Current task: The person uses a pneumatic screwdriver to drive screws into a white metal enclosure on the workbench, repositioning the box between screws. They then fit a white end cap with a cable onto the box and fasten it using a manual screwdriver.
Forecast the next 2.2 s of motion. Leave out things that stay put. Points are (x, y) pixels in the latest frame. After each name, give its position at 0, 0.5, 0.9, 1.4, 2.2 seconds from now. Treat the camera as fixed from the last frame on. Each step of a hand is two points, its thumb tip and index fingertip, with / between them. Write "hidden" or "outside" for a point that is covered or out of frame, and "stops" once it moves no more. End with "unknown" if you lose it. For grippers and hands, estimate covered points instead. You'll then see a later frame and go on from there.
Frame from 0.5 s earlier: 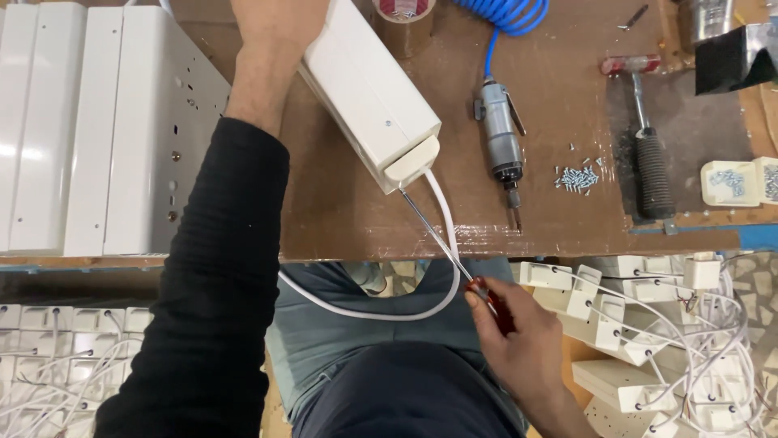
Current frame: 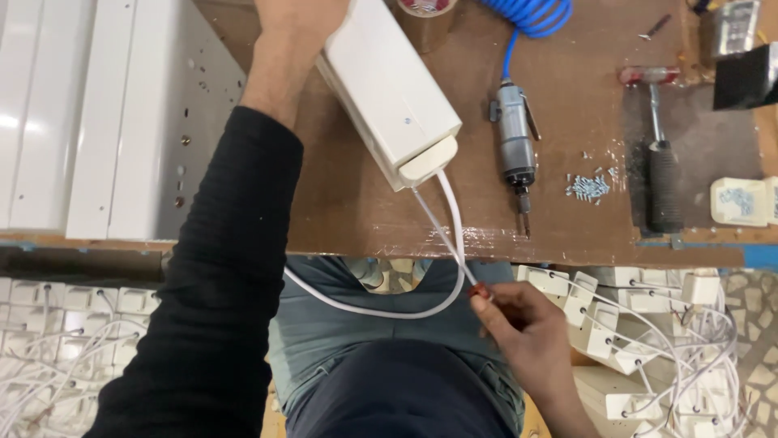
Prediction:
white metal enclosure with end cap and cable: hidden hidden (410, 80) (415, 52) (402, 48)
red-handled manual screwdriver: (467, 273) (474, 269) (485, 270) (507, 233) (505, 227)
right hand: (478, 305)/(481, 299) (494, 296)/(489, 294) (509, 285)/(497, 292) (533, 254)/(527, 253) (528, 252)/(523, 251)

